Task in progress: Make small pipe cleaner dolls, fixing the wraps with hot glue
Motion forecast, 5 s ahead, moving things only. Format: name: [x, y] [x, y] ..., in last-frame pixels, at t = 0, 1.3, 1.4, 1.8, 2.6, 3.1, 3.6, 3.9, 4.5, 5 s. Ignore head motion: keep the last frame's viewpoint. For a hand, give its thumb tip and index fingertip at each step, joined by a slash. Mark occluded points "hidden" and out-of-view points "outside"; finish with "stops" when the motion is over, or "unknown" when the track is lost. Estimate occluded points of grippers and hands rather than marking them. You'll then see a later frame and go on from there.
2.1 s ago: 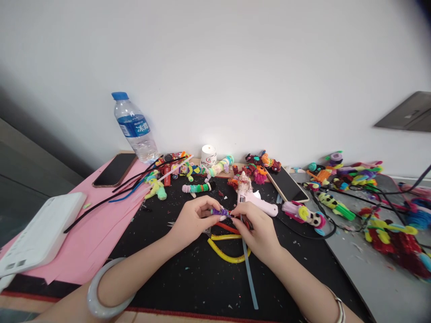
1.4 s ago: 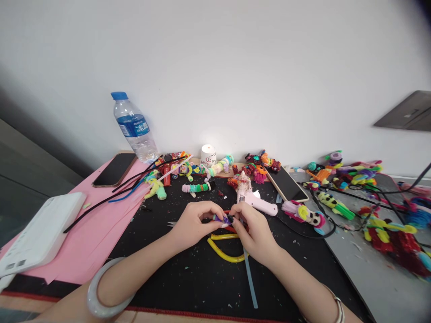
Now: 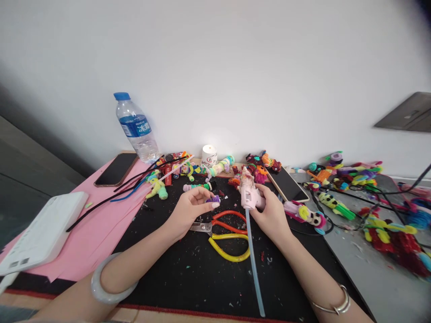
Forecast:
small purple pipe cleaner coil: [214, 199] [216, 203] [216, 203] [216, 204] [217, 205] [219, 203] [221, 201] [225, 209] [228, 220] [227, 219]
pink hot glue gun: [250, 193] [258, 204] [258, 204] [258, 204] [258, 203] [258, 190] [253, 194] stops
left hand: [218, 205]/[210, 199] [213, 206]/[211, 207] [213, 205]/[211, 207] [213, 206]/[211, 207] [213, 206]/[211, 208] [215, 208]/[213, 207] [214, 205]/[215, 206] [221, 212]/[218, 210] [226, 223]/[223, 214] [227, 228]/[224, 213]
right hand: [251, 204]/[253, 186] [248, 214]/[250, 214] [248, 215]/[250, 213] [248, 214]/[254, 217] [247, 212]/[248, 211] [257, 199]/[254, 186] [263, 202]/[263, 184] [236, 219]/[236, 213] [234, 221]/[230, 222] [235, 220]/[226, 218]

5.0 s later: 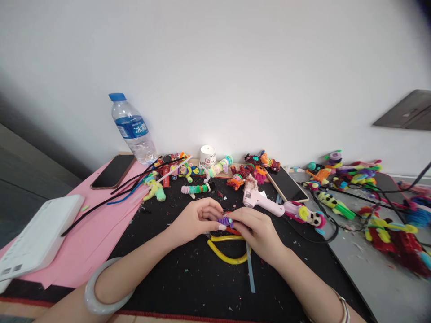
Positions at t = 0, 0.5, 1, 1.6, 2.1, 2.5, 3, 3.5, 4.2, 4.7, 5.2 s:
left hand: [225, 230]/[223, 214] [226, 231]/[222, 217] [222, 223]/[220, 210] [223, 222]/[223, 217] [224, 222]/[223, 219] [224, 222]/[223, 221] [224, 223]/[224, 223] [223, 223]/[224, 221] [223, 220]/[223, 215] [219, 217]/[224, 215] [221, 220]/[226, 219]
right hand: [233, 222]/[224, 220] [236, 217]/[226, 214] [244, 211]/[257, 229] [238, 221]/[226, 214] [234, 223]/[225, 220] [234, 224]/[226, 223] [233, 224]/[227, 223] [232, 225]/[227, 225] [231, 223]/[225, 214] [233, 222]/[223, 211] [234, 219]/[227, 211]

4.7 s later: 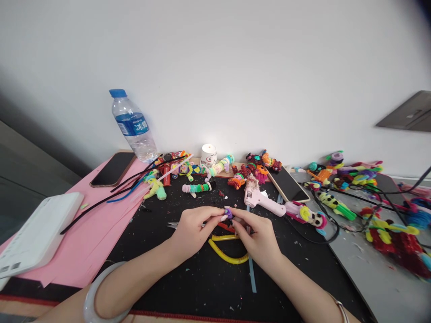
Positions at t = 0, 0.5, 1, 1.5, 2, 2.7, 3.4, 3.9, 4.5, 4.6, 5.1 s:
small purple pipe cleaner coil: [229, 214] [231, 215] [230, 216] [230, 217] [229, 217] [230, 217] [230, 217] [230, 221] [228, 230] stops
left hand: [221, 216]/[226, 215] [222, 219]/[228, 218] [222, 220]/[227, 220] [223, 219]/[226, 221] [223, 218]/[226, 222] [223, 220]/[228, 222] [222, 220]/[229, 223] [225, 221]/[228, 226] [225, 228]/[225, 233] [225, 230]/[225, 234] [225, 226]/[225, 229]
right hand: [235, 222]/[225, 210] [236, 219]/[229, 211] [236, 221]/[228, 213] [234, 223]/[230, 216] [234, 225]/[230, 217] [235, 224]/[231, 217] [236, 222]/[231, 218] [237, 224]/[231, 221] [232, 232]/[227, 230] [231, 234]/[226, 231] [231, 233]/[230, 225]

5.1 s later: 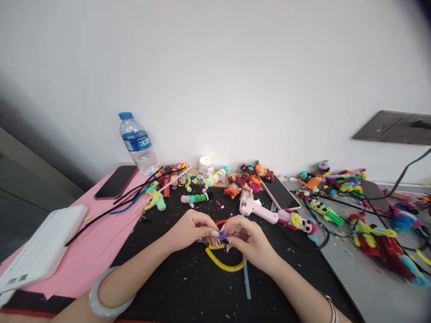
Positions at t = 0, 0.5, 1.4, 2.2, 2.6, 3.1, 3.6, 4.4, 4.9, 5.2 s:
small purple pipe cleaner coil: [223, 236] [223, 238] [223, 229] [237, 207] [239, 206] [236, 208] [232, 207] [207, 220] stops
pink hot glue gun: [251, 205] [251, 205] [251, 205] [251, 205] [251, 205] [251, 205] [251, 205] [246, 205] [256, 198] [253, 209]
green striped pipe cleaner doll with black top: [195, 198] [195, 198] [195, 198] [195, 198] [189, 186] [206, 200] [200, 195] [201, 198] [205, 203] [207, 203]
left hand: [220, 234]/[220, 236] [220, 235]/[219, 240] [219, 228]/[219, 229] [195, 196]/[195, 187] [191, 189]/[192, 183] [206, 203]/[211, 197] [202, 199]/[203, 191] [204, 201]/[206, 190] [206, 204]/[209, 194] [209, 208]/[212, 195]
right hand: [225, 239]/[224, 232] [224, 242]/[224, 236] [228, 232]/[225, 226] [242, 212]/[241, 206] [244, 211]/[244, 204] [243, 212]/[241, 206] [244, 213]/[234, 206] [258, 214]/[255, 194] [257, 205]/[260, 196] [247, 215]/[244, 204]

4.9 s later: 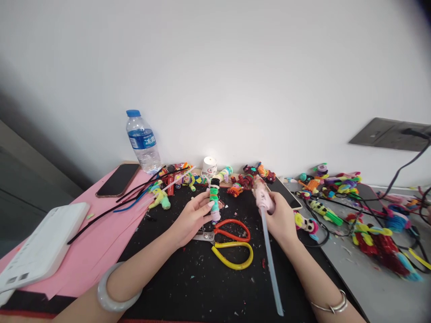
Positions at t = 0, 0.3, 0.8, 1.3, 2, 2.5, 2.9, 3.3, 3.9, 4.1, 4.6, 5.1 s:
small purple pipe cleaner coil: [214, 218] [214, 218] [214, 218] [214, 218] [214, 218] [214, 218] [220, 205] [228, 197] [227, 201] [225, 199] [226, 201] [224, 203]
pink hot glue gun: [263, 196] [262, 206] [257, 210] [256, 210] [257, 195] [260, 203] stops
green striped pipe cleaner doll with black top: [215, 200] [217, 201] [220, 204] [220, 204] [202, 187] [203, 187] [203, 188] [217, 198] [218, 201] stops
left hand: [214, 202]/[216, 192] [217, 206]/[219, 194] [219, 209]/[220, 196] [219, 208]/[221, 196] [203, 193]/[201, 180] [204, 193]/[202, 181] [204, 193]/[203, 182] [216, 205]/[214, 191] [218, 208]/[217, 195] [217, 207]/[215, 193] [217, 209]/[215, 196] [217, 210]/[217, 202]
right hand: [262, 205]/[264, 195] [253, 214]/[249, 204] [248, 219]/[245, 217] [247, 218]/[244, 218] [263, 208]/[260, 191] [226, 216]/[215, 211] [226, 208]/[221, 205] [233, 203]/[228, 198] [231, 205]/[226, 202] [232, 205]/[225, 199] [230, 207]/[226, 204] [229, 207]/[225, 207]

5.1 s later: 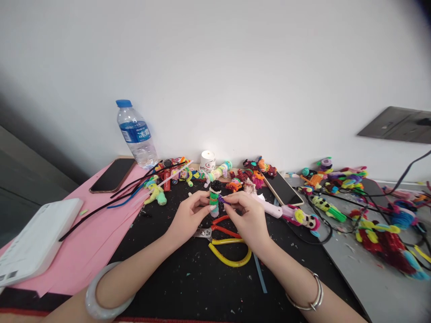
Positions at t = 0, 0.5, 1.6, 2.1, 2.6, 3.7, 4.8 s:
small purple pipe cleaner coil: [222, 200] [223, 197] [223, 199] [223, 200] [216, 190] [189, 170] [178, 164]
pink hot glue gun: [260, 200] [260, 200] [260, 200] [260, 200] [260, 200] [260, 200] [299, 185]
green striped pipe cleaner doll with black top: [214, 198] [214, 196] [214, 198] [214, 198] [210, 192] [190, 177] [183, 173]
left hand: [214, 206]/[215, 198] [214, 205]/[213, 191] [214, 206]/[215, 198] [214, 206]/[214, 198] [210, 196]/[212, 186] [187, 180]/[187, 179] [181, 177]/[184, 174]
right hand: [227, 204]/[223, 204] [226, 204]/[225, 195] [226, 204]/[224, 199] [226, 205]/[224, 199] [224, 207]/[224, 190] [274, 174]/[266, 182] [296, 197]/[287, 187]

